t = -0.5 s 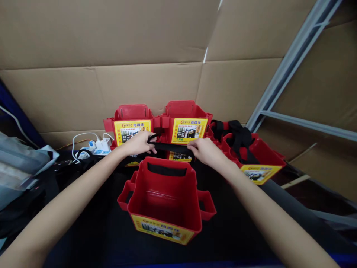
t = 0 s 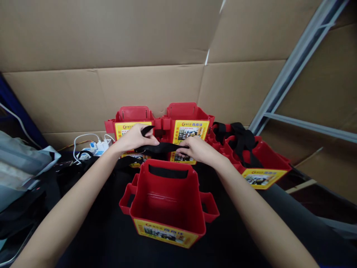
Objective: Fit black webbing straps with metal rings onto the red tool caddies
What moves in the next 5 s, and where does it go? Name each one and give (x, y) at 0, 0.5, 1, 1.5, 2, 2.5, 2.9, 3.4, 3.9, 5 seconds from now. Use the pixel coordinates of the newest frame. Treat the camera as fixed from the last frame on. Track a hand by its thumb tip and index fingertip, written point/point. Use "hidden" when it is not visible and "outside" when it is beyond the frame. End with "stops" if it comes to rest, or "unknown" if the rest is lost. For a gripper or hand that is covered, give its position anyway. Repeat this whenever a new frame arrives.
black webbing strap with metal ring: (163, 148) (163, 143) (160, 147) (163, 139) (165, 146) (160, 140) (156, 141) (159, 145) (168, 143) (161, 144)
left hand: (159, 143)/(147, 136) (164, 147)/(161, 144) (159, 146)/(161, 147) (160, 133)/(156, 141) (160, 144)/(153, 141) (126, 130)/(123, 129) (157, 146)/(158, 143) (159, 144)/(152, 140) (159, 136)/(158, 143) (165, 139)/(165, 137)
right hand: (174, 149)/(179, 154) (164, 153)/(159, 146) (164, 152)/(165, 150) (166, 142)/(163, 138) (165, 148)/(159, 144) (188, 150)/(184, 149) (162, 148)/(157, 137) (163, 146)/(159, 139) (166, 135)/(162, 127) (165, 134)/(164, 134)

